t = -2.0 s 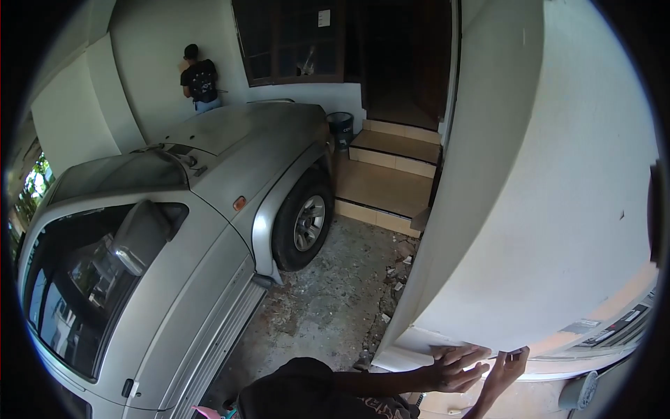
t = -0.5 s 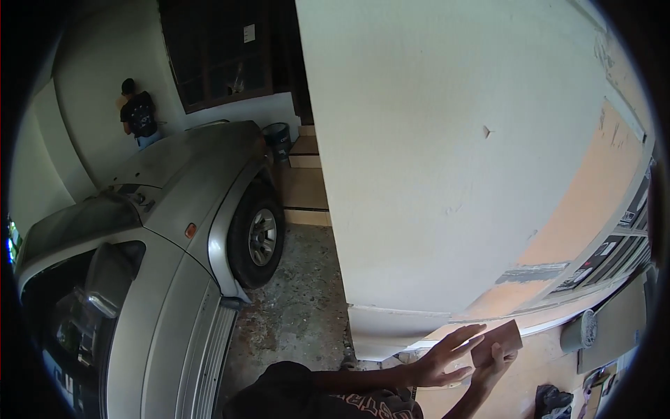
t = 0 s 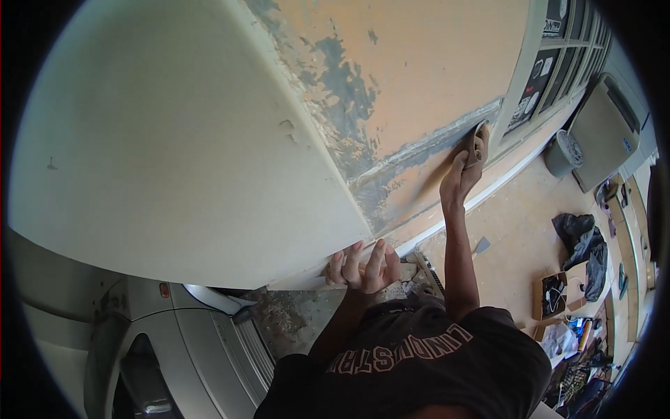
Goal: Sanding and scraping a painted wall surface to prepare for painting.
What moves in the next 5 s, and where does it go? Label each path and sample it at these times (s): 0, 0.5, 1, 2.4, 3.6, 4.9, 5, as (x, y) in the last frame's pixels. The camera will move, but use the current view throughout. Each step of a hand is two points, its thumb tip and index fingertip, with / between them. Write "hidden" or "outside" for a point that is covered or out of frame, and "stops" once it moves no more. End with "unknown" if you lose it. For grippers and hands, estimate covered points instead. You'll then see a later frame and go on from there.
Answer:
folded brown sandpaper sheet: (477, 145) (463, 117) (398, 105) hidden (465, 101) (450, 153) (490, 132)
left hand: (389, 248)/(384, 242) (392, 249)/(386, 247) (394, 253)/(395, 246) (410, 254)/(404, 245) (393, 252)/(394, 250) stops
right hand: (470, 147)/(478, 132) (453, 129)/(472, 93) (394, 131)/(378, 85) (366, 114)/(402, 44) (454, 113)/(464, 77) (451, 163)/(469, 138) (477, 146)/(491, 126)

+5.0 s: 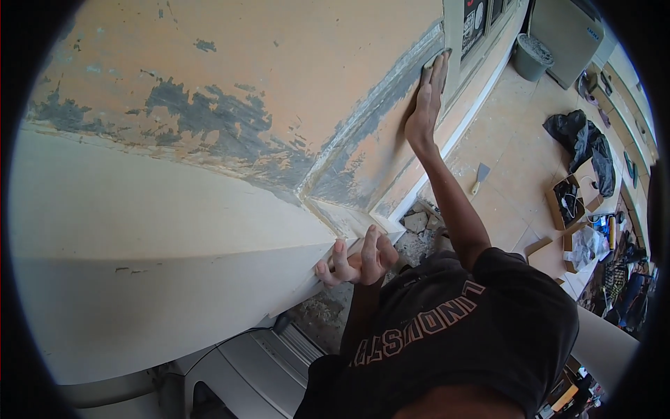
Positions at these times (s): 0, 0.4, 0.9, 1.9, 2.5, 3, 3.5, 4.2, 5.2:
folded brown sandpaper sheet: (434, 61) (377, 148) (409, 141) (373, 149) (425, 83) (432, 95) (449, 120) (410, 173) (407, 175)
left hand: (374, 232)/(372, 230) (366, 233)/(366, 236) (360, 235)/(358, 232) (363, 228)/(363, 225) (371, 225)/(375, 223) (370, 224)/(371, 221) (369, 232)/(367, 229) (367, 253)/(345, 255) outside
right hand: (425, 83)/(434, 54) (378, 163)/(376, 130) (395, 162)/(409, 132) (373, 176)/(360, 155) (392, 132)/(385, 99) (387, 138)/(383, 117) (439, 122)/(440, 116) (390, 187)/(399, 163) (393, 189)/(404, 165)

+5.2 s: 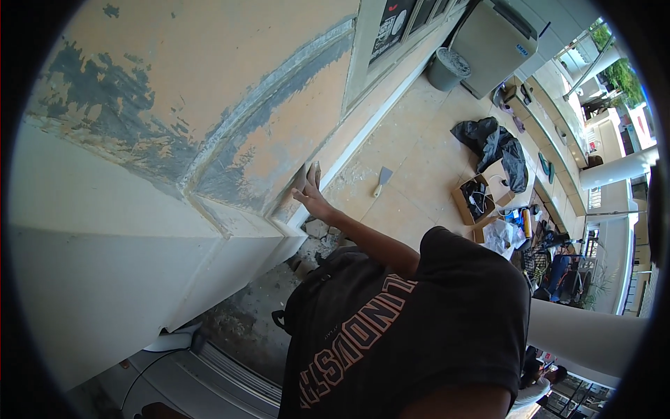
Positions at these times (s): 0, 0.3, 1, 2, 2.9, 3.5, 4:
folded brown sandpaper sheet: (307, 176) (308, 175) (308, 174) (329, 159) (334, 69) (240, 150) (264, 160)
left hand: outside outside outside (259, 326)/(237, 310) (233, 259)/(234, 261) (231, 259)/(230, 262) (236, 261)/(229, 264)
right hand: (292, 191)/(303, 166) (291, 190)/(301, 168) (290, 189)/(302, 165) (323, 167)/(328, 144) (291, 130)/(283, 84) (259, 182)/(247, 135) (274, 178)/(267, 150)

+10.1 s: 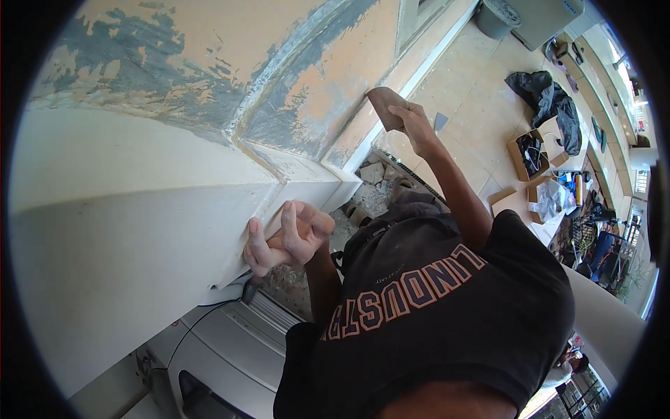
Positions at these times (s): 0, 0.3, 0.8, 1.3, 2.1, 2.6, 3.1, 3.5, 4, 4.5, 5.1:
folded brown sandpaper sheet: (386, 107) (395, 109) (400, 79) (391, 78) (412, 66) (363, 4) (336, 39) outside outside (209, 9) outside
left hand: (291, 207)/(288, 207) (301, 197)/(265, 217) (322, 174)/(278, 204) (322, 178)/(281, 197) (321, 169)/(288, 187) (314, 180)/(301, 196) (316, 178)/(306, 195) unknown
right hand: (388, 111)/(382, 114) (395, 115)/(390, 118) (398, 89)/(394, 83) (382, 97)/(374, 85) (416, 80)/(403, 64) (348, 63)/(346, 9) (324, 74)/(323, 31) (347, 26)/outside outside (226, 80)/(168, 44) (267, 55)/(219, 23)

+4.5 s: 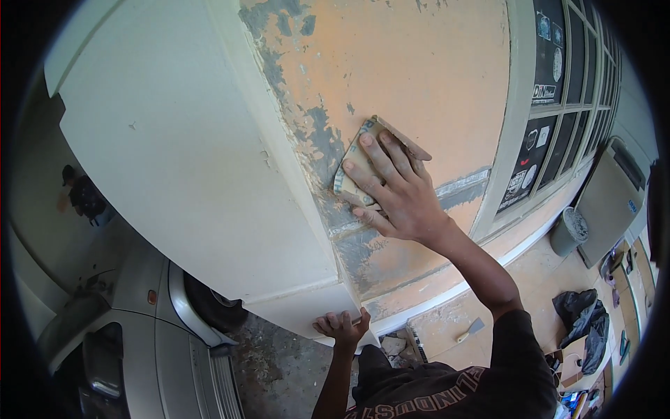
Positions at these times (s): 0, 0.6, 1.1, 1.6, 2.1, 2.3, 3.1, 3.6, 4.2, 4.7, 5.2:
folded brown sandpaper sheet: (377, 160) (404, 168) (409, 180) (411, 187) (412, 193) (411, 195) (411, 192) (370, 127) (350, 112) (490, 204) (482, 205)
right hand: (360, 205)/(349, 162) (386, 206)/(375, 170) (391, 217)/(384, 179) unknown

